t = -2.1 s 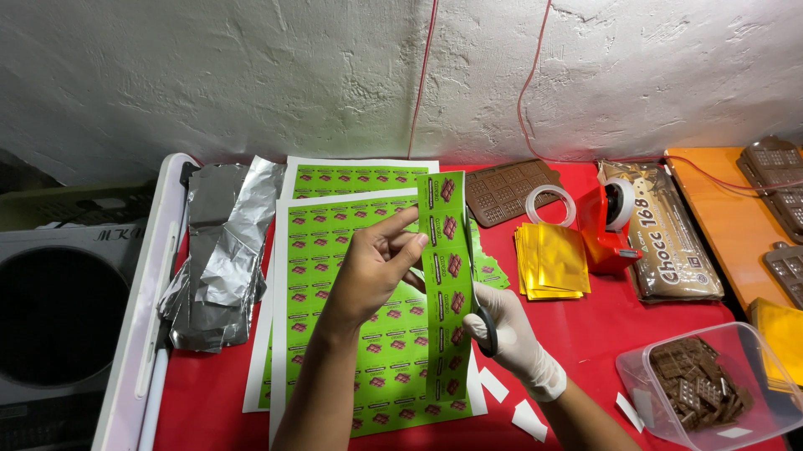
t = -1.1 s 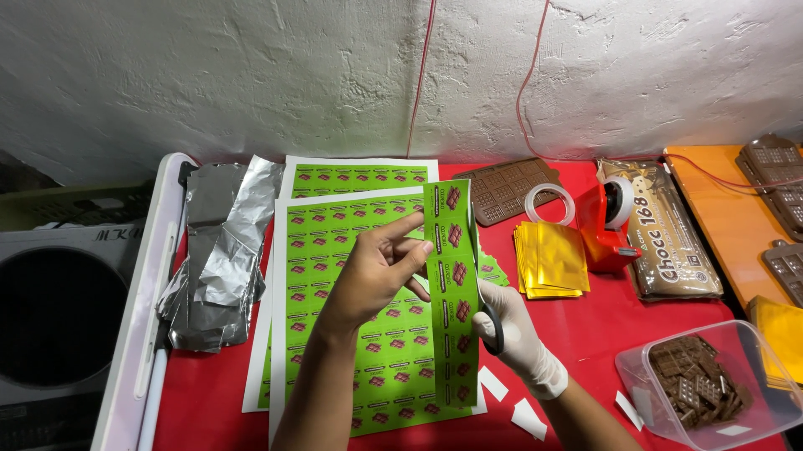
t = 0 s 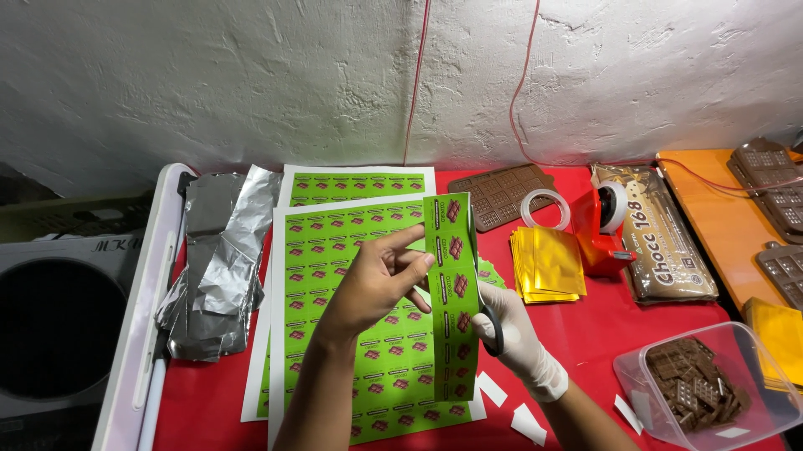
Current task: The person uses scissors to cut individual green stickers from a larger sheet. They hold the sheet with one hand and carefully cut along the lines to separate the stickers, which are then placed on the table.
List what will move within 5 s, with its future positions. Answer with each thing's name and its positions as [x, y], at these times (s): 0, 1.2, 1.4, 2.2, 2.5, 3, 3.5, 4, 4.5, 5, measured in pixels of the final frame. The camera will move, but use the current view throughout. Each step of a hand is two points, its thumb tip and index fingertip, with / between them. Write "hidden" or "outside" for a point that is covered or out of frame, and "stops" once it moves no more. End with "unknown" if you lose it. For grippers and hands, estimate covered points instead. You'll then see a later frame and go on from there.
left hand: [432, 260]/[427, 224] [429, 250]/[425, 217] [429, 251]/[424, 218] [430, 256]/[425, 222] [431, 256]/[424, 222] [434, 260]/[428, 226] [433, 262]/[428, 229] [434, 262]/[429, 229] [433, 262]/[428, 228] [440, 267]/[413, 278]
right hand: [475, 317]/[436, 300] [475, 319]/[432, 296] [472, 319]/[431, 296] [470, 315]/[436, 301] [472, 318]/[432, 289] [478, 318]/[436, 288] [474, 314]/[437, 282] [476, 316]/[437, 291] stops

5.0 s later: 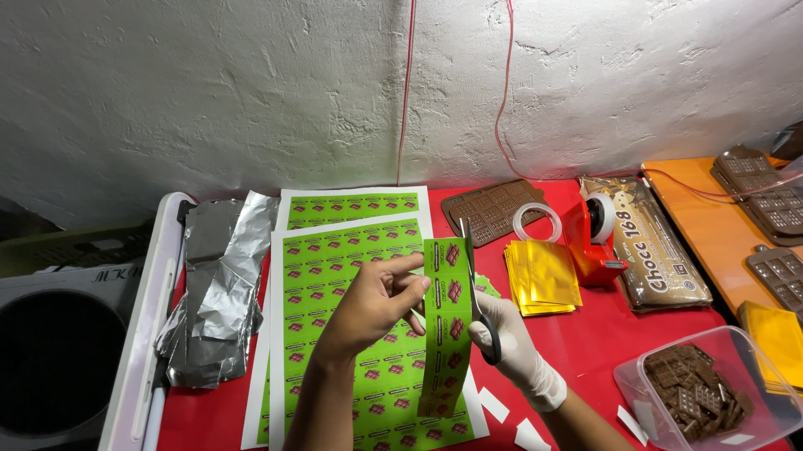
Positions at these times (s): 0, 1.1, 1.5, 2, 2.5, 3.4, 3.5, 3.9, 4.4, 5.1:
black-handled scissors: [476, 303] [475, 303] [473, 301] [482, 284] [525, 254] [449, 283] [450, 285] [454, 280] stops
green sticker strip: [448, 324] [448, 322] [447, 321] [440, 293] [390, 232] [340, 233] [355, 235] [363, 241] stops
left hand: [431, 282]/[406, 294] [429, 284]/[433, 260] [430, 282]/[411, 293] [404, 255]/[397, 228] [314, 225]/[323, 225] [388, 239]/[410, 249] [401, 247]/[421, 255] [414, 259]/[430, 258] stops
right hand: [466, 319]/[433, 304] [466, 323]/[436, 308] [466, 324]/[434, 306] [475, 320]/[469, 318] [489, 278]/[497, 261] [431, 318]/[419, 302] [433, 317]/[420, 303] [434, 314]/[425, 300] stops

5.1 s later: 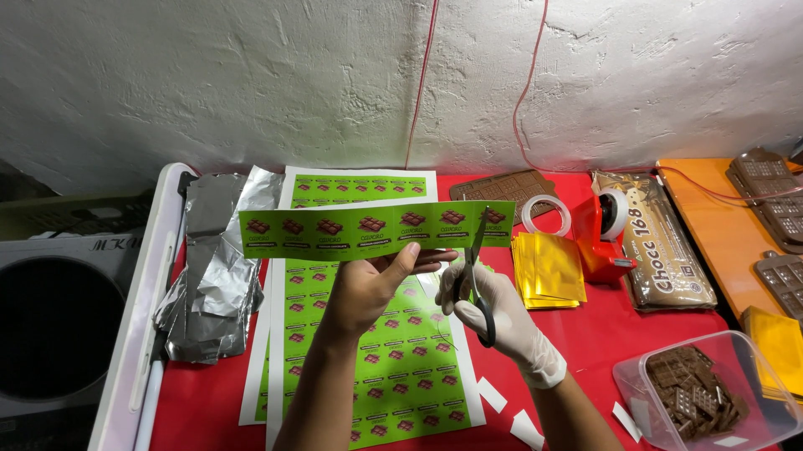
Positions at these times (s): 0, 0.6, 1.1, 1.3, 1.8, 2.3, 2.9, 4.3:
left hand: [433, 248]/[448, 249] [432, 249]/[450, 250] [431, 248]/[448, 250] [432, 243]/[449, 249] [423, 247]/[441, 245] [421, 247]/[441, 248] [423, 246]/[443, 248] [445, 248]/[460, 260]
right hand: [448, 308]/[437, 295] [450, 307]/[438, 294] [443, 303]/[438, 302] [441, 303]/[440, 307] [440, 301]/[441, 308] [440, 299]/[447, 311] [439, 302]/[451, 312] [458, 287]/[461, 300]

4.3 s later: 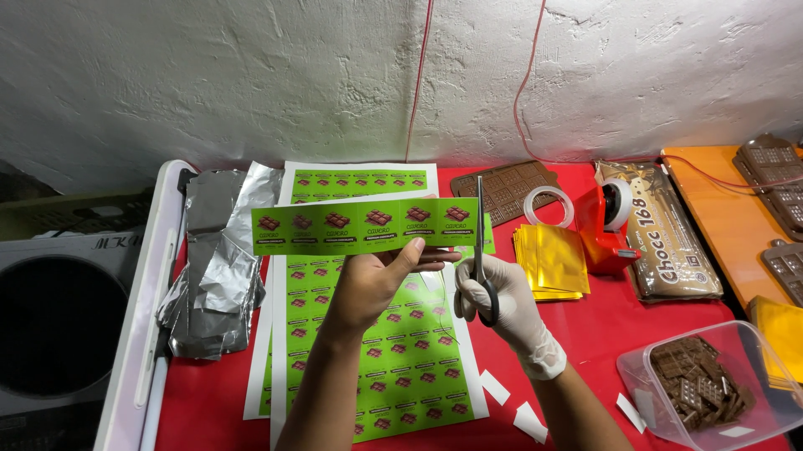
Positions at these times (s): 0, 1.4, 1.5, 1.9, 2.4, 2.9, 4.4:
black-handled scissors: [481, 258] [459, 276] [459, 277] [460, 276] [459, 274] [459, 272] [472, 266]
green sticker strip: [365, 225] [372, 233] [372, 234] [375, 235] [372, 234] [374, 233] [382, 237]
single green sticker: hidden hidden hidden hidden hidden [478, 213] [491, 227]
left hand: [444, 241]/[459, 253] [435, 255]/[428, 232] [428, 249]/[421, 227] [427, 243]/[417, 215] [427, 242]/[415, 215] [427, 241]/[416, 219] [441, 256]/[436, 238]
right hand: [458, 280]/[462, 293] [431, 310]/[431, 306] [430, 310]/[432, 305] [431, 308]/[435, 306] [428, 304]/[433, 307] [427, 303]/[436, 310] [441, 292]/[447, 307]

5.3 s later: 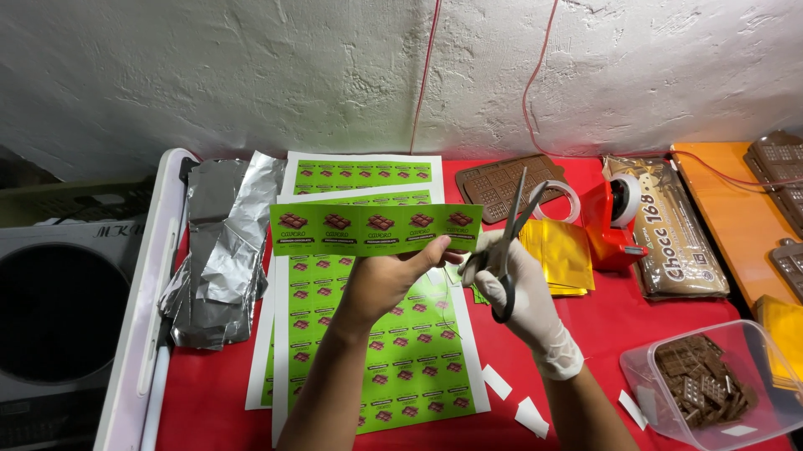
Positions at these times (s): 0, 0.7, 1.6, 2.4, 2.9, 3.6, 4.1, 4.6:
black-handled scissors: [507, 243] [535, 229] [532, 227] [466, 269] [469, 270] [471, 265] stops
green sticker strip: [378, 229] [417, 258] [420, 246] [365, 202] [406, 212] stops
left hand: [460, 242]/[457, 239] [483, 268]/[497, 267] [474, 264]/[471, 279] [397, 200]/[413, 225] [439, 219]/[443, 250] [443, 222]/[449, 252] [439, 221]/[444, 237] [438, 222]/[442, 240]
right hand: [471, 270]/[471, 249] [480, 264]/[516, 213] [494, 257]/[499, 238] [446, 304]/[446, 296] [444, 300]/[446, 295] [451, 297]/[451, 296] [443, 294]/[449, 295] [439, 293]/[453, 303]

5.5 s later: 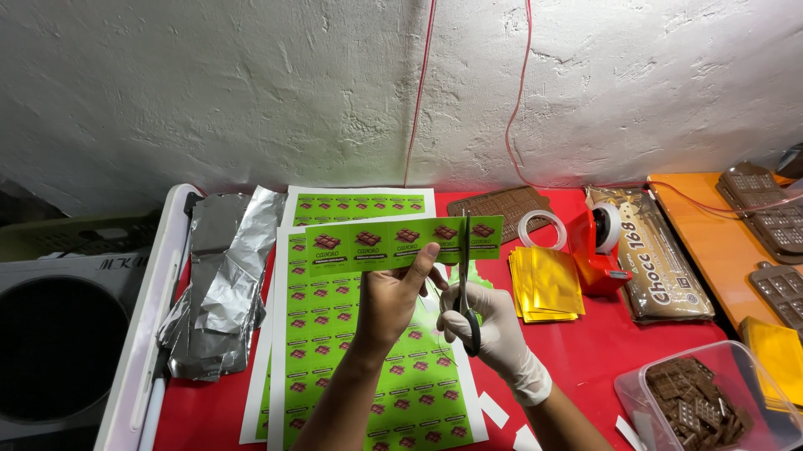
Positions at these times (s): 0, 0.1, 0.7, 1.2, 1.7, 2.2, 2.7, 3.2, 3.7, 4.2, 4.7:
black-handled scissors: [463, 283] [464, 283] [464, 283] [463, 283] [465, 283] [524, 257] [548, 243] [549, 248] [547, 255] [519, 250] [457, 292]
green sticker strip: [405, 243] [405, 243] [405, 242] [400, 241] [386, 244] [423, 249] [433, 246] [469, 268] [472, 273] [422, 244] [366, 224]
single green sticker: hidden hidden hidden [481, 234] [475, 245] [463, 294] [463, 294] [463, 294] [463, 294] [463, 294] hidden
left hand: [435, 250]/[439, 284] [435, 250]/[441, 286] [435, 250]/[441, 283] [434, 250]/[438, 281] [433, 249]/[437, 281] [463, 269]/[460, 299] [443, 255]/[478, 278] [475, 271]/[503, 306] [480, 280]/[490, 309] [435, 244]/[454, 276] [382, 234]/[405, 250]
right hand: [443, 314]/[446, 318] [443, 314]/[447, 320] [441, 313]/[449, 326] [439, 314]/[449, 324] [440, 312]/[449, 321] [491, 273]/[491, 285] [506, 257]/[513, 248] [505, 252]/[514, 245] [498, 256]/[509, 245] [473, 266]/[490, 238] [454, 326]/[445, 307]

